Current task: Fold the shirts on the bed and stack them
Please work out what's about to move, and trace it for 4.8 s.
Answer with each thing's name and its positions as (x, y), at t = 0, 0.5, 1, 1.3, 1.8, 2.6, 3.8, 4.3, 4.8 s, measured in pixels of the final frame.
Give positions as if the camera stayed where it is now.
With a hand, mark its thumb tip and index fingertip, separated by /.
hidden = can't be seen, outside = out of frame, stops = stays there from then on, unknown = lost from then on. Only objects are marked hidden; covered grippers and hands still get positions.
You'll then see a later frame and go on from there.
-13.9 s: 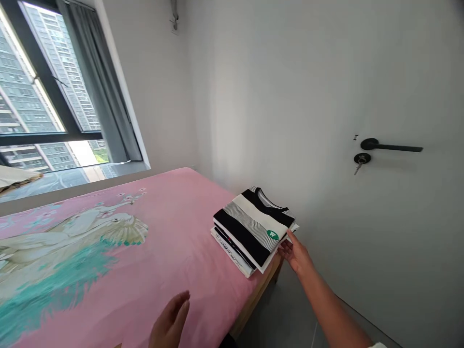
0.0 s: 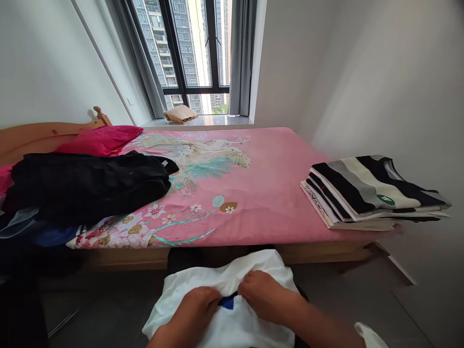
white polo shirt with blue collar: (226, 295) (230, 303) (244, 316) (247, 296) (243, 300) (232, 266) stops
left hand: (218, 297)/(224, 309) (226, 295)/(230, 290) (238, 263)/(238, 276) (252, 286)/(249, 283) (193, 296)/(198, 292) (196, 244)/(190, 234) (214, 254)/(221, 253) (217, 253)/(218, 253) (223, 258)/(223, 264)
right hand: (251, 298)/(247, 302) (237, 313)/(235, 276) (257, 255)/(250, 263) (282, 250)/(273, 256) (291, 289)/(285, 281) (267, 223)/(265, 216) (233, 257)/(232, 253) (231, 253)/(231, 254) (232, 260)/(234, 263)

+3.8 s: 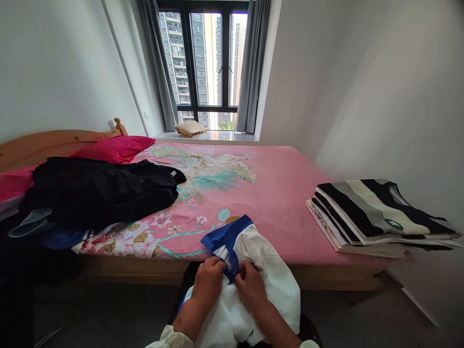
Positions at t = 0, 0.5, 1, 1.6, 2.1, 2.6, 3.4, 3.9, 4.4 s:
white polo shirt with blue collar: (243, 282) (243, 282) (244, 283) (247, 291) (246, 286) (246, 287) (244, 293) stops
left hand: (221, 268)/(227, 268) (223, 267)/(224, 268) (232, 273)/(231, 279) (242, 283)/(236, 291) (246, 298)/(238, 300) (241, 306)/(229, 303) (239, 303)/(235, 306) (240, 300)/(241, 301) (258, 325)/(263, 323)
right hand: (239, 273)/(238, 269) (238, 269)/(237, 271) (240, 276)/(242, 279) (246, 286)/(247, 289) (248, 297)/(252, 300) (252, 310)/(249, 313) (257, 308)/(262, 313) (269, 324)/(273, 329) (288, 331)/(291, 340)

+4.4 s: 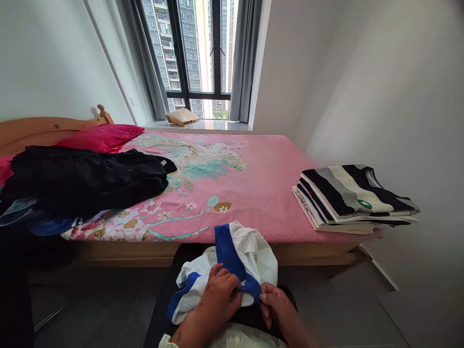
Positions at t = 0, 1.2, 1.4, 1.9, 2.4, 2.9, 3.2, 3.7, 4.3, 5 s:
left hand: (236, 292)/(241, 290) (257, 305)/(257, 309) (255, 292)/(255, 299) (255, 291)/(249, 303) (255, 289)/(254, 299) (255, 294)/(254, 304) (253, 300)/(250, 307) (252, 300)/(245, 301) (250, 302)/(247, 302) (251, 299)/(244, 299)
right hand: (261, 295)/(264, 302) (271, 283)/(269, 289) (269, 284)/(268, 291) (263, 290)/(264, 296) (268, 286)/(261, 292) (263, 298)/(263, 298) (266, 303)/(263, 302) (266, 304)/(263, 303) (264, 304)/(263, 306) (261, 304)/(260, 303)

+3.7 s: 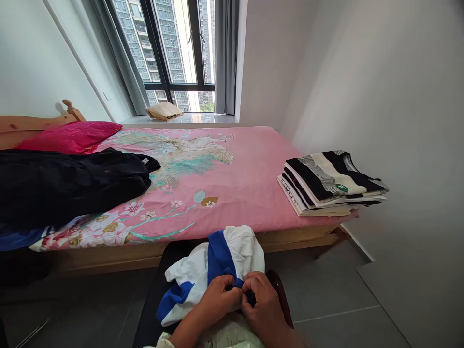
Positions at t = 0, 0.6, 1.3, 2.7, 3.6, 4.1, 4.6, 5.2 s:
white polo shirt with blue collar: (214, 271) (215, 271) (214, 270) (209, 275) (222, 279) (225, 278) (226, 281) (220, 277)
left hand: (235, 291)/(229, 293) (234, 294)/(230, 294) (235, 291)/(228, 291) (251, 306)/(259, 290) (226, 252)/(220, 248) (221, 248)/(220, 253) (205, 262)/(211, 261) (219, 277)/(223, 278)
right hand: (249, 293)/(246, 293) (247, 293)/(246, 295) (244, 294)/(243, 293) (232, 276)/(231, 268) (242, 257)/(240, 256) (256, 246)/(249, 246) (266, 244)/(259, 252) (269, 251)/(265, 246)

